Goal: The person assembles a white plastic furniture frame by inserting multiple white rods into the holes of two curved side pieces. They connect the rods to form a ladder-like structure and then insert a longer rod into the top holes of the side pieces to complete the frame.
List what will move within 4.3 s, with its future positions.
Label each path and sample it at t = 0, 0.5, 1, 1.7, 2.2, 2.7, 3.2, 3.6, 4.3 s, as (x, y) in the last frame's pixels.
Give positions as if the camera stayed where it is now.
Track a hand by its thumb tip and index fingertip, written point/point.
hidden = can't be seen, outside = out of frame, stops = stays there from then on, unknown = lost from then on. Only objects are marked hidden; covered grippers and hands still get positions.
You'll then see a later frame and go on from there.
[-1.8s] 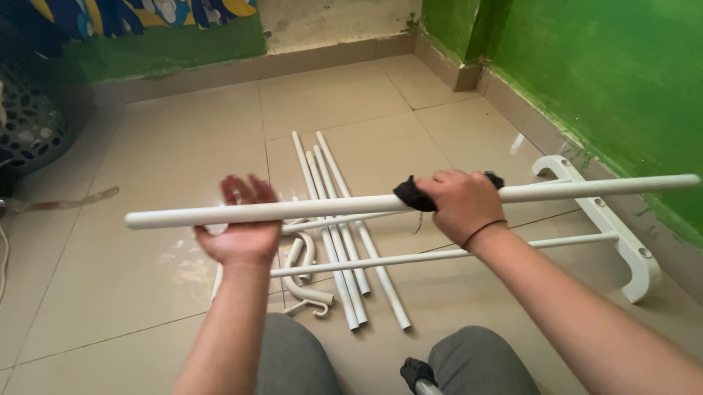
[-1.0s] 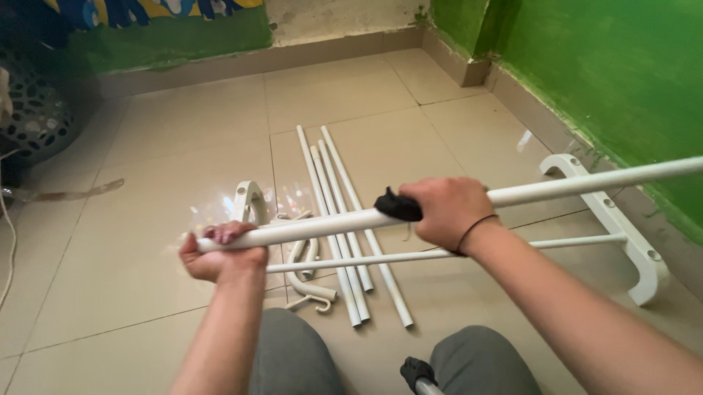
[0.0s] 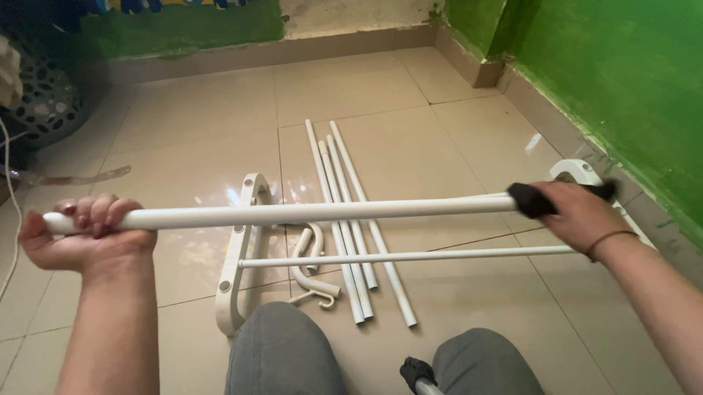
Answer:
long thick white rod: (319, 212) (366, 161) (460, 180) (505, 156) (472, 176) (459, 205) (409, 235) (378, 174) (411, 259)
black cloth: (535, 200) (523, 231) (444, 224) (469, 215) (420, 246) (486, 218) (603, 218) hidden hidden
left hand: (27, 214)/(65, 222) (76, 257)/(101, 257) (200, 237)/(211, 236) (384, 235)/(376, 236) (396, 222)/(381, 229) (333, 260)/(319, 250) (275, 267)/(268, 253) (283, 256)/(273, 245) (327, 286)/(320, 274)
right hand: (537, 212)/(526, 190) (533, 185)/(510, 195) (505, 137)/(457, 153) (516, 117)/(486, 140) (433, 177)/(428, 188) (528, 161)/(513, 167) (685, 166)/(658, 169) (590, 327)/(604, 329) (412, 282)/(410, 247)

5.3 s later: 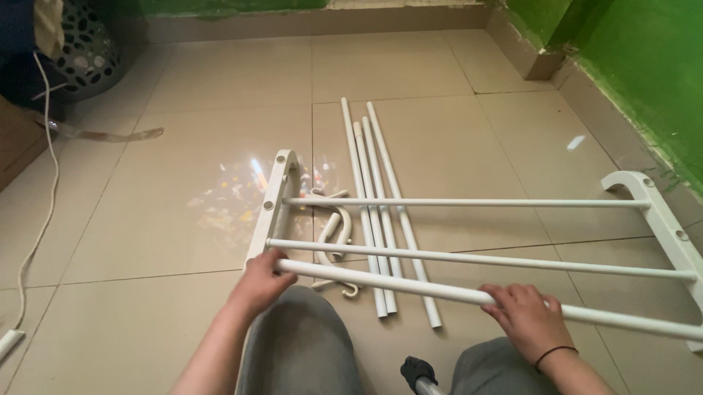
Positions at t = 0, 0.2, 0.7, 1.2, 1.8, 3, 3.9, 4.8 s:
long thick white rod: (500, 301) (504, 311) (490, 314) (485, 307) (486, 312) (472, 301) (453, 290) (453, 290)
thin white rod: (467, 203) (467, 203) (467, 203) (467, 203) (467, 203) (467, 203) (439, 194) (436, 207)
left hand: (289, 270)/(284, 259) (295, 271)/(294, 271) (313, 289)/(310, 275) (310, 285)/(313, 272) (311, 285)/(318, 279) (327, 290)/(328, 277) (347, 205)/(351, 204) (332, 226)/(332, 207)
right hand: (486, 309)/(484, 288) (487, 318)/(485, 302) (488, 325)/(486, 309) (480, 319)/(473, 303) (479, 322)/(472, 309) (453, 294)/(467, 303) (423, 211)/(422, 202) (432, 225)/(431, 222)

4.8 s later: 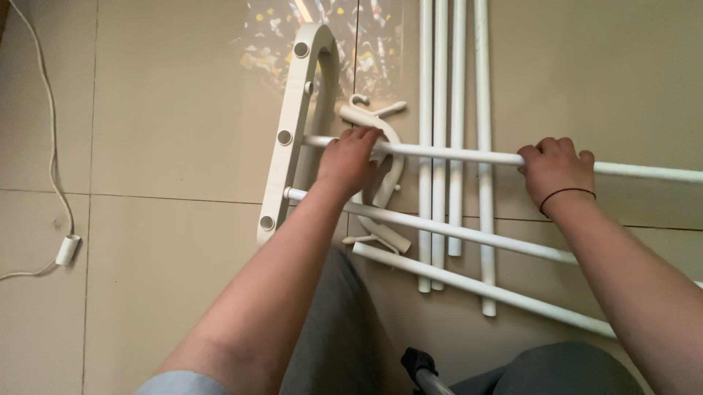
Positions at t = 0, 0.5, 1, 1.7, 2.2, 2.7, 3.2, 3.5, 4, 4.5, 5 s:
curved white plastic side piece: (285, 138) (285, 133) (288, 144) (278, 142) (275, 128) (258, 150) (254, 166) (253, 168) (245, 173) (246, 160) (273, 100)
thin white rod: (549, 163) (557, 167) (556, 172) (583, 158) (611, 146) (616, 151) (608, 157) (603, 162) (599, 159) (593, 162) (609, 122)
thin white rod: (533, 250) (533, 250) (538, 265) (549, 291) (556, 319) (545, 373) (538, 383) (536, 387) outside outside (549, 312)
left hand: (377, 164)/(379, 133) (304, 165)/(322, 135) (287, 170)/(271, 124) (282, 170)/(261, 125) (276, 161)/(251, 103) (272, 181)/(236, 125) (267, 194)/(234, 148) (271, 185)/(231, 147) (265, 177)/(230, 156) (268, 164)/(231, 141) (276, 57)/(267, 54)
right hand: (527, 170)/(525, 162) (523, 172)/(520, 165) (524, 177)/(520, 170) (552, 165)/(545, 156) (579, 158)/(572, 145) (611, 174)/(572, 140) (614, 188)/(569, 152) (593, 189)/(564, 159) (560, 169)/(556, 157) (569, 180)/(540, 151) (589, 138)/(572, 118)

